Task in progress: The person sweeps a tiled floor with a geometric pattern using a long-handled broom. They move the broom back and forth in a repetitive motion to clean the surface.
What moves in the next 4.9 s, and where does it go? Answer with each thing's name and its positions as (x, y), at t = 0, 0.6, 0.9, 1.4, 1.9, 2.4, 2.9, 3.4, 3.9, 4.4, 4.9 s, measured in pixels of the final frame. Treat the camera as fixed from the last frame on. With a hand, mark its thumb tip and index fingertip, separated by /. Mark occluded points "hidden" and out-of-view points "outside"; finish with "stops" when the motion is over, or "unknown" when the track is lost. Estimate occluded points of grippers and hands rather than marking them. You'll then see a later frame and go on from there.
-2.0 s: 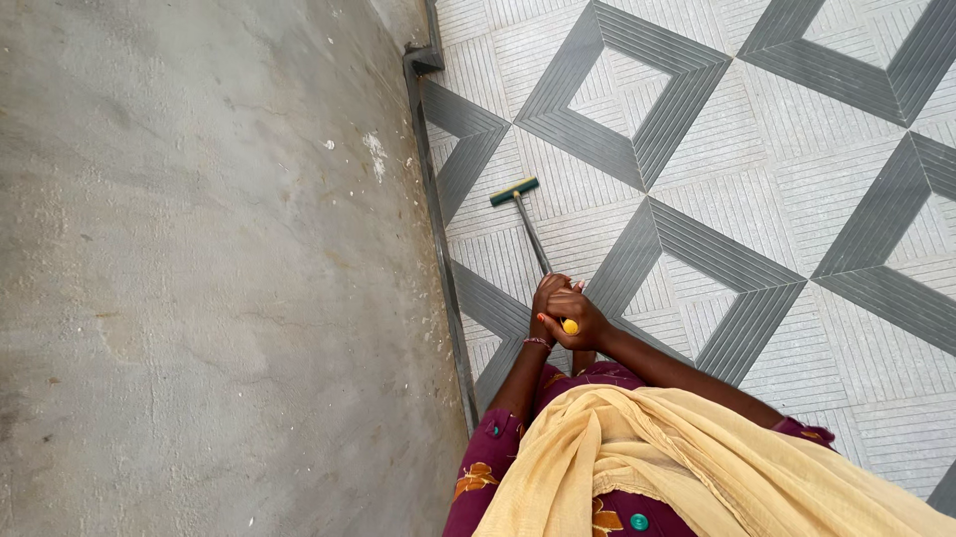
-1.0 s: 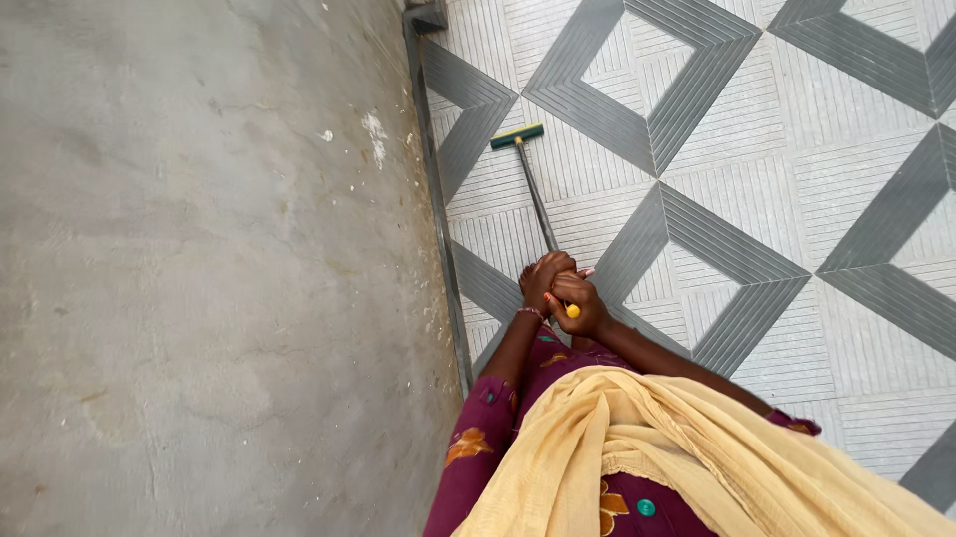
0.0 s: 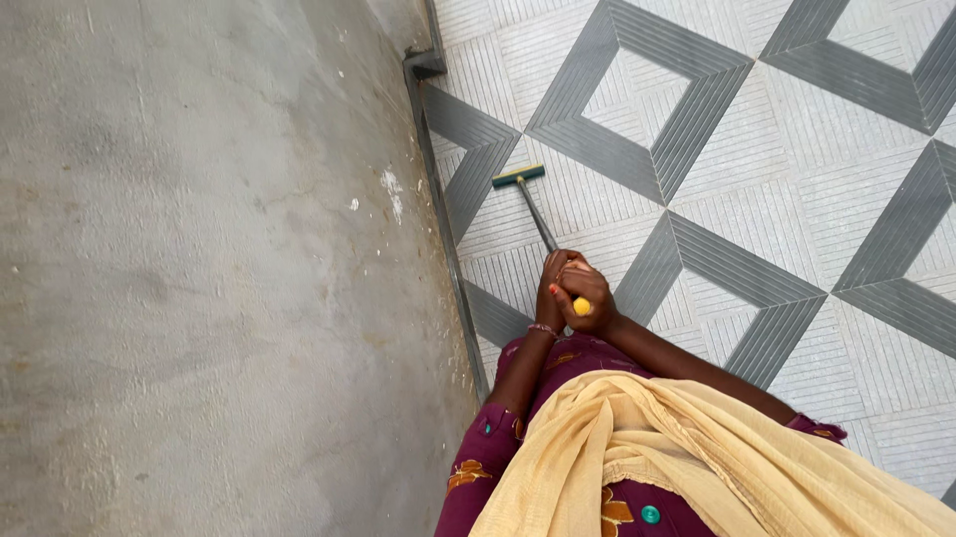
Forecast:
long-handled broom with green and yellow head: (544, 230) (545, 199) (560, 188) (562, 181) (566, 176) (555, 181) (546, 188) (533, 197) (535, 204) (540, 202) (554, 196)
left hand: (579, 271)/(579, 262) (571, 258)/(562, 232) (584, 246)/(576, 218) (571, 237)/(570, 208) (572, 236)/(575, 218) (576, 229)/(574, 213) (574, 236)/(569, 222) (564, 249)/(558, 230) (561, 248)/(558, 233) (571, 235)/(557, 237) (577, 228)/(564, 232)
right hand: (552, 289)/(562, 295) (539, 275)/(548, 278) (564, 251)/(572, 262) (556, 243)/(561, 248) (543, 248)/(549, 249) (553, 237)/(563, 244) (551, 250)/(562, 254) (540, 265)/(554, 270) (545, 262)/(552, 270) (540, 260)/(554, 269) (546, 251)/(559, 259)

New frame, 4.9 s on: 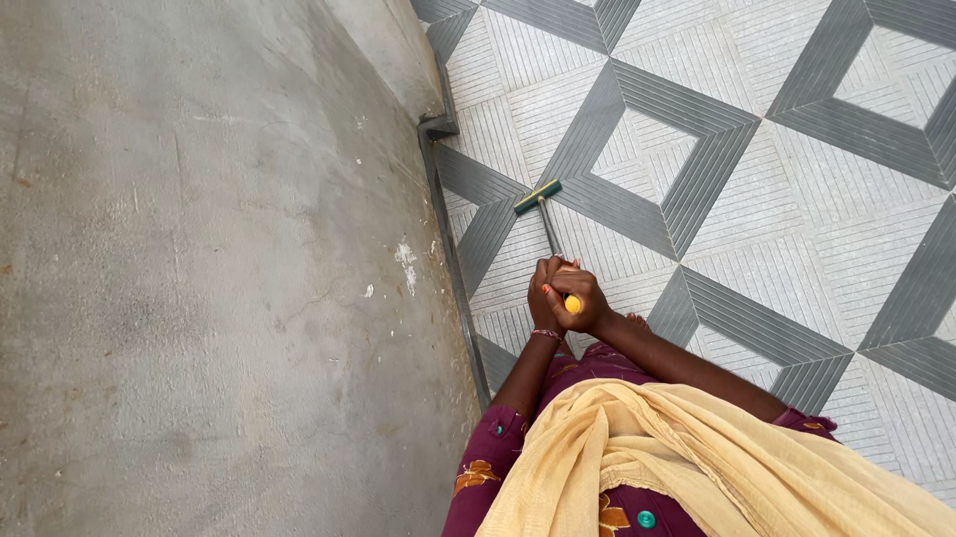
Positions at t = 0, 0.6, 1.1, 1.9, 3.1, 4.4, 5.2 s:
long-handled broom with green and yellow head: (553, 237) (555, 225) (550, 227) (540, 242) (529, 227) (548, 226) (545, 227)
right hand: (548, 292)/(561, 299) (547, 296)/(558, 303) (548, 287)/(562, 295) (554, 301)/(565, 309) (546, 272)/(557, 283) (542, 285)/(554, 294) (547, 284)/(562, 292)

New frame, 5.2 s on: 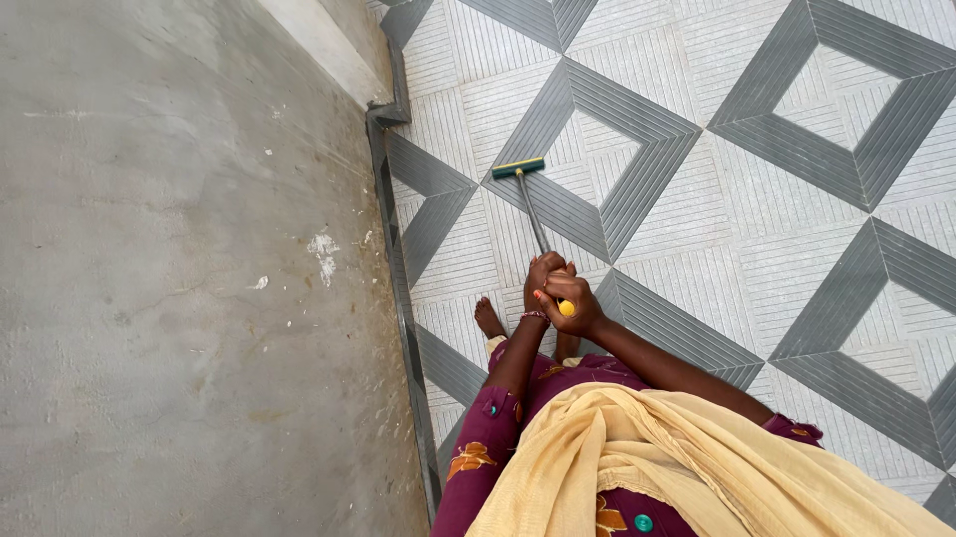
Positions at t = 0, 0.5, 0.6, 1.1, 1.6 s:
long-handled broom with green and yellow head: (538, 230) (530, 233) (528, 226) (519, 232) (526, 227)
right hand: (537, 289)/(552, 298) (535, 288)/(549, 298) (535, 289)/(548, 298) (532, 289)/(545, 298) (525, 293)/(531, 301)

